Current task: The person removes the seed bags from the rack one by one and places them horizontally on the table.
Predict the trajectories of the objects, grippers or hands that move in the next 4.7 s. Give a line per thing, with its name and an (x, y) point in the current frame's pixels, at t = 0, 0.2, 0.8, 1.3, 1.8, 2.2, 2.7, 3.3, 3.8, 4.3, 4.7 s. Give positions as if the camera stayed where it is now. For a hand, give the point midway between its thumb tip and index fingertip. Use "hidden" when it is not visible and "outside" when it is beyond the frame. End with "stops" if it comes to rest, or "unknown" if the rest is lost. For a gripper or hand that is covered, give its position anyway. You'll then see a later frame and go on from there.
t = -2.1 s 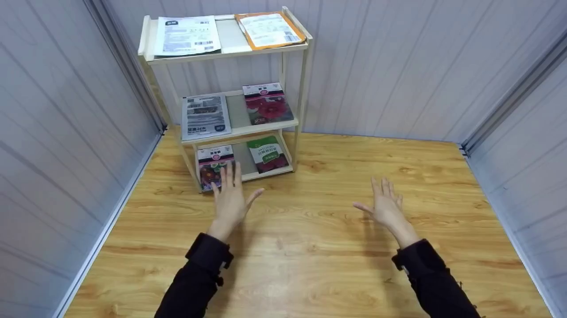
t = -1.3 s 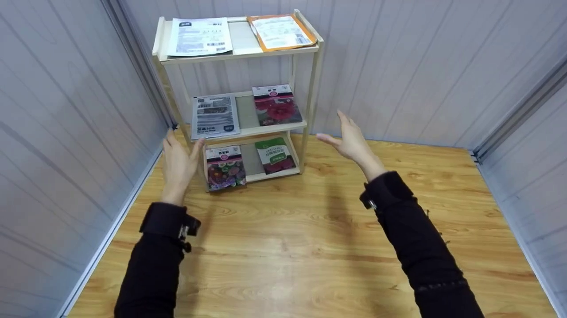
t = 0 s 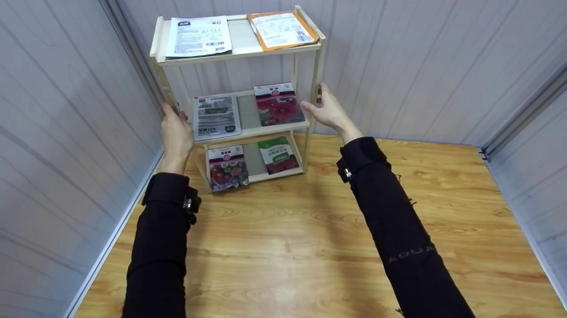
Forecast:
right hand: (309, 90) (311, 91) (309, 89) (311, 91) (310, 91) (309, 91) (310, 91) (310, 92) (308, 92) (311, 93) (312, 102)

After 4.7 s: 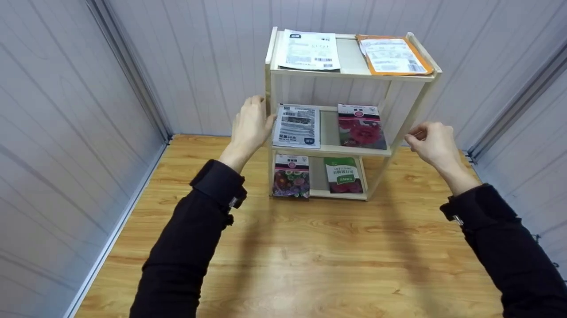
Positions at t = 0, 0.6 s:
left hand: (267, 105) (264, 67)
right hand: (405, 133) (380, 107)

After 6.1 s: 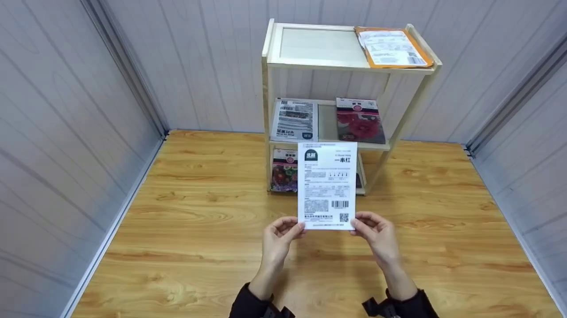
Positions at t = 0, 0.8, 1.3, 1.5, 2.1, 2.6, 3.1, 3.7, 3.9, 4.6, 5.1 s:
red salvia seed packet with white back: (327, 186) (328, 201) (328, 201) (331, 206) (346, 217) (346, 215) (342, 218) (336, 226) (337, 225) (329, 227) (314, 227)
left hand: (299, 220) (297, 232) (293, 229) (295, 232) (309, 243) (316, 249) (304, 228) (294, 220) (299, 226) (298, 240) (285, 242)
right hand: (354, 218) (345, 233) (346, 228) (345, 227) (343, 223) (344, 222) (342, 225) (339, 229) (341, 230) (341, 229) (338, 224)

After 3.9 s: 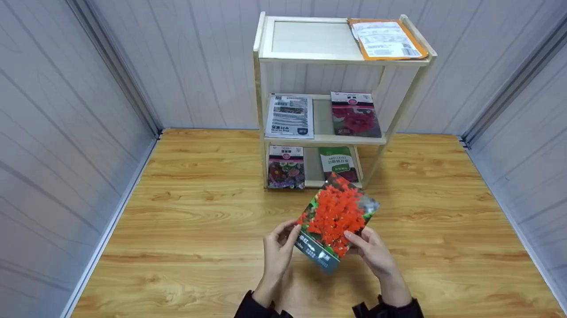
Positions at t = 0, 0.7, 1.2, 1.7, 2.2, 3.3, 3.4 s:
red salvia seed packet with white back: (335, 221) (326, 222) (311, 223) (275, 230) (247, 230) (208, 235) (207, 234)
left hand: (296, 223) (295, 237) (283, 239) (250, 245) (224, 245) (182, 250) (181, 250)
right hand: (339, 226) (339, 224) (335, 220) (355, 197) (374, 169) (418, 39) (416, 34)

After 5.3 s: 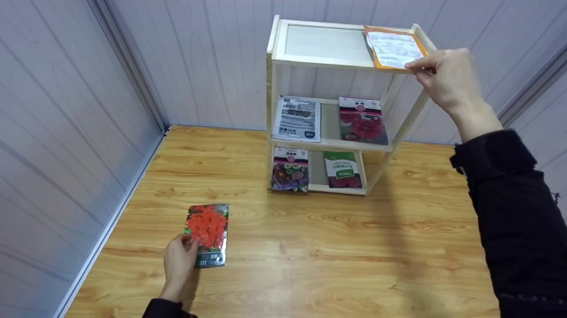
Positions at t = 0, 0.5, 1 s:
left hand: (192, 237) (231, 207) (278, 168)
right hand: (409, 67) (414, 66) (421, 71)

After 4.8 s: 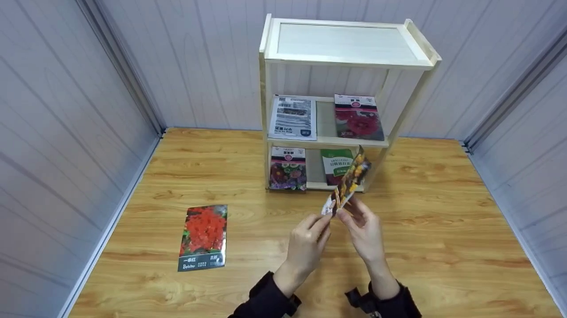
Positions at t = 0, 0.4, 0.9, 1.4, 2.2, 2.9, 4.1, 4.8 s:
orange marigold seed packet: (347, 183) (348, 186) (343, 198) (337, 215) (299, 227) (268, 230) (256, 231) (258, 231)
left hand: (328, 218) (330, 220) (334, 229) (303, 212) (272, 236) (244, 238) (234, 242) (240, 233)
right hand: (339, 199) (341, 205) (347, 216) (345, 225) (313, 226) (283, 232) (309, 186) (327, 134)

